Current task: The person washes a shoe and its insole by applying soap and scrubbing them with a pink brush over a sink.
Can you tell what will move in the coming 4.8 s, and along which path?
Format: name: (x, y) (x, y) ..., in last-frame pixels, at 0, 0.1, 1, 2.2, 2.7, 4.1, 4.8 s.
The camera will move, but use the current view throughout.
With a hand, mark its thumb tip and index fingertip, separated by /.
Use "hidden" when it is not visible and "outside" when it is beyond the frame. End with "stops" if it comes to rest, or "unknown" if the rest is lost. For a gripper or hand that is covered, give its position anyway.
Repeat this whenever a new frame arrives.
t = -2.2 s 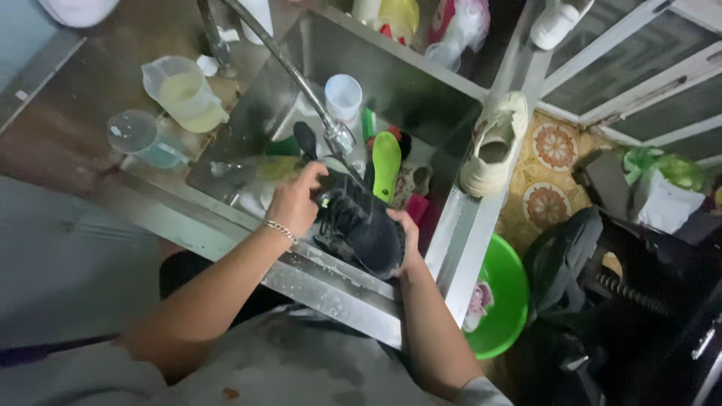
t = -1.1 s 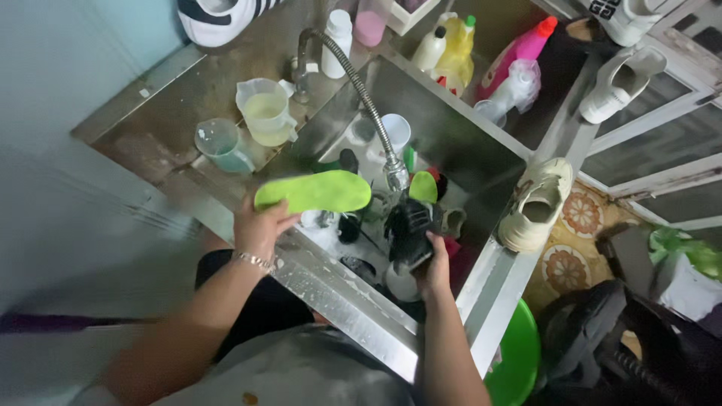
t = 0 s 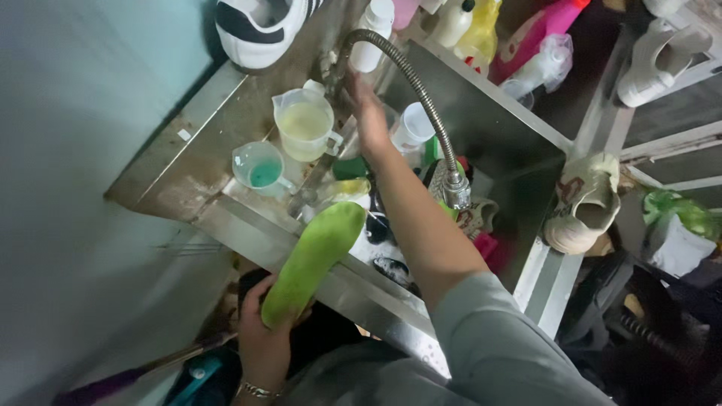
lime green insole: (314, 259) (317, 260) (314, 270) (355, 196) (353, 200) (317, 269) (312, 264)
red toothbrush: hidden hidden hidden hidden hidden (309, 198) (340, 252)
left hand: (300, 296)/(278, 278) (304, 295)/(281, 279) (309, 317)/(290, 299) (332, 233)/(338, 226) (330, 232)/(339, 227) (288, 316)/(292, 286) (304, 314)/(292, 284)
right hand: (360, 74)/(347, 62) (364, 109)/(362, 95) (380, 231)/(377, 222) (418, 221)/(419, 223) (426, 235)/(432, 239) (335, 209)/(343, 201) (281, 178)/(286, 181)

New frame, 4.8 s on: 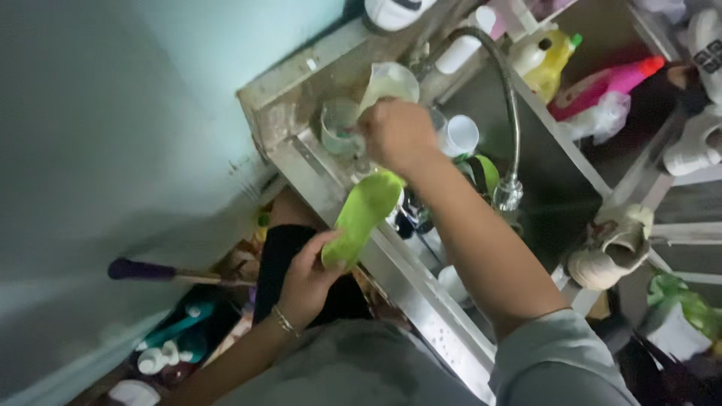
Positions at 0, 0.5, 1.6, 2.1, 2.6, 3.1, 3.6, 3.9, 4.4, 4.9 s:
lime green insole: (362, 218) (386, 217) (395, 233) (393, 236) (380, 252) (374, 254) (336, 231) (328, 236) (341, 222) (343, 226)
red toothbrush: (395, 211) (396, 247) (408, 247) (382, 264) (406, 248) (408, 232) (347, 124) (348, 135) (397, 204) (381, 213)
left hand: (344, 259)/(339, 231) (373, 266)/(359, 222) (376, 281)/(362, 240) (371, 279)/(359, 243) (353, 296)/(346, 256) (340, 293)/(334, 260) (306, 283)/(293, 254) (299, 285)/(287, 258) (312, 271)/(299, 244) (312, 274)/(300, 248)
right hand: (366, 129)/(367, 135) (415, 259)/(414, 258) (431, 264)/(428, 268) (407, 275)/(405, 280) (421, 266)/(421, 267) (430, 244)/(431, 259) (382, 125)/(376, 123) (373, 128)/(370, 126) (421, 219)/(419, 219) (401, 233)/(403, 230)

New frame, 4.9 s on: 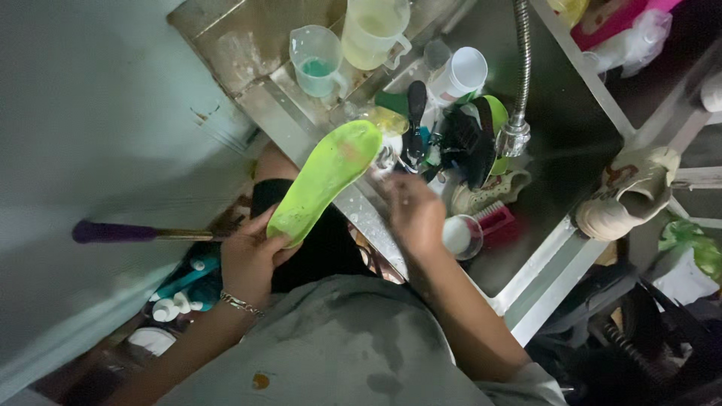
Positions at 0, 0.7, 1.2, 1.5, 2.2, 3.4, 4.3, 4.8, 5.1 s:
lime green insole: (324, 182) (327, 181) (332, 183) (339, 181) (356, 176) (378, 184) (389, 189) (417, 187) (440, 195)
red toothbrush: (367, 166) (339, 183) (396, 171) (400, 174) (361, 218) (448, 181) stops
pink scrub brush: (495, 223) (495, 223) (495, 223) (495, 223) (495, 223) (501, 228) (503, 229) (504, 230) (443, 232)
left hand: (291, 234)/(279, 207) (295, 237)/(284, 208) (302, 235)/(291, 207) (310, 232)/(297, 205) (332, 236)/(318, 206) (351, 242)/(334, 197) (362, 242)/(361, 210) (374, 248)/(372, 213) (393, 246)/(397, 210)
right hand: (388, 188)/(390, 184) (354, 199)/(362, 207) (411, 193)/(408, 194) (414, 197)/(413, 196) (383, 229)/(381, 227) (521, 211)/(522, 205) (446, 229)/(446, 227) (511, 237)/(516, 223) (432, 238)/(449, 233)

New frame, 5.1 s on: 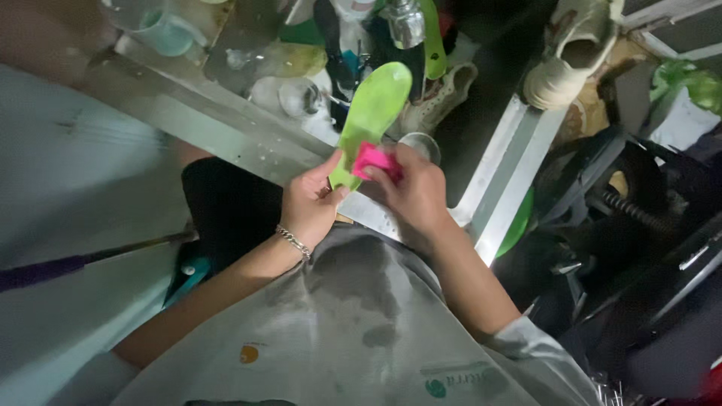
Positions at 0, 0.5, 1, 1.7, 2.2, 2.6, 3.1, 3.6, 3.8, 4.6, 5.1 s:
lime green insole: (369, 124) (363, 150) (372, 141) (368, 138) (360, 148) (370, 136) (353, 152) (367, 139) (368, 153) (359, 186) (385, 157)
pink scrub brush: (376, 162) (385, 151) (355, 183) (363, 180) (349, 175) (344, 198) (366, 173) (361, 176) (336, 212) (367, 163) (337, 204)
left hand: (339, 193)/(330, 156) (350, 195)/(347, 161) (355, 194)/(355, 158) (363, 196)/(356, 153) (352, 193)/(364, 169) (350, 190)/(352, 157) (350, 189)/(346, 158) (338, 199)/(355, 163) (344, 197)/(359, 164) (341, 198)/(348, 182) (340, 204)/(351, 192)
right hand: (368, 173)/(386, 161) (376, 153)/(399, 156) (339, 200)/(362, 193) (377, 157)/(384, 177) (364, 157)/(373, 173) (352, 180)/(367, 196) (382, 153)/(392, 174) (378, 158)/(385, 173) (341, 191)/(347, 200) (376, 146)/(390, 159) (344, 190)/(357, 198)

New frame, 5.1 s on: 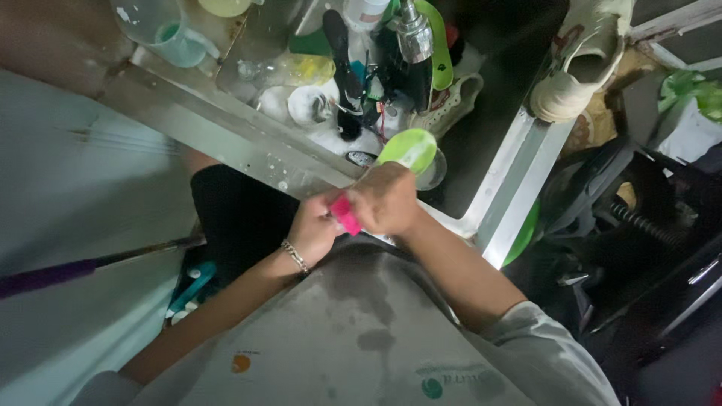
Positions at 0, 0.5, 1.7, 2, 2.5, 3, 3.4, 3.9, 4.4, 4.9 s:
lime green insole: (393, 167) (370, 190) (349, 165) (379, 185) (382, 194) (388, 198) (379, 200) (399, 204) (390, 208) (387, 199)
pink scrub brush: (345, 214) (388, 170) (421, 161) (435, 161) (412, 173) (385, 187) (412, 167) (365, 202) (402, 192) (409, 203)
left hand: (347, 213)/(358, 202) (346, 213)/(349, 187) (316, 220)/(316, 170) (341, 225)/(354, 176) (353, 219)/(361, 184) (341, 221)/(359, 185) (340, 223)/(357, 191) (336, 220)/(356, 207) (368, 215)/(383, 199) (386, 216)/(401, 217)
right hand: (352, 200)/(365, 208) (402, 150)/(409, 169) (418, 161)/(419, 157) (429, 158)/(441, 150) (401, 177)/(413, 171) (378, 197)/(388, 183) (407, 168)/(417, 166) (367, 206)/(376, 198) (398, 194)/(408, 189) (407, 210)/(419, 200)

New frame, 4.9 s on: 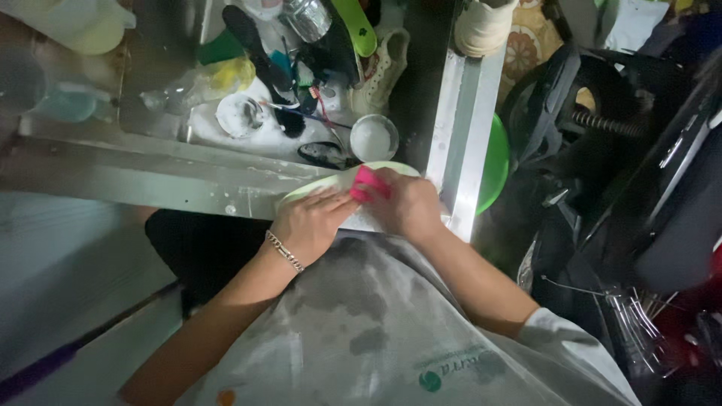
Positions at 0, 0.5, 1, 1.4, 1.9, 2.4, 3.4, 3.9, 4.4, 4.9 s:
lime green insole: (342, 189) (352, 188) (351, 191) (354, 190) (350, 191) (353, 188) (358, 186) (356, 187) (351, 191) (342, 192)
pink scrub brush: (368, 184) (400, 162) (393, 167) (403, 158) (380, 188) (397, 190) (415, 184) (382, 194) (412, 173) (373, 172)
left hand: (346, 207)/(361, 202) (340, 207)/(359, 204) (338, 209)/(358, 202) (336, 209)/(362, 204) (335, 205)/(362, 203) (340, 205)/(361, 202) (343, 209)/(361, 205) (339, 207)/(361, 205) (335, 210)/(356, 208) (328, 204)/(352, 205)
right hand: (368, 192)/(377, 178) (393, 170)/(405, 161) (396, 169)/(402, 164) (402, 158)/(409, 148) (378, 207)/(387, 186) (398, 209)/(406, 192) (414, 198)/(420, 187) (382, 205)/(389, 188) (398, 173)/(415, 171) (376, 175)/(377, 170)

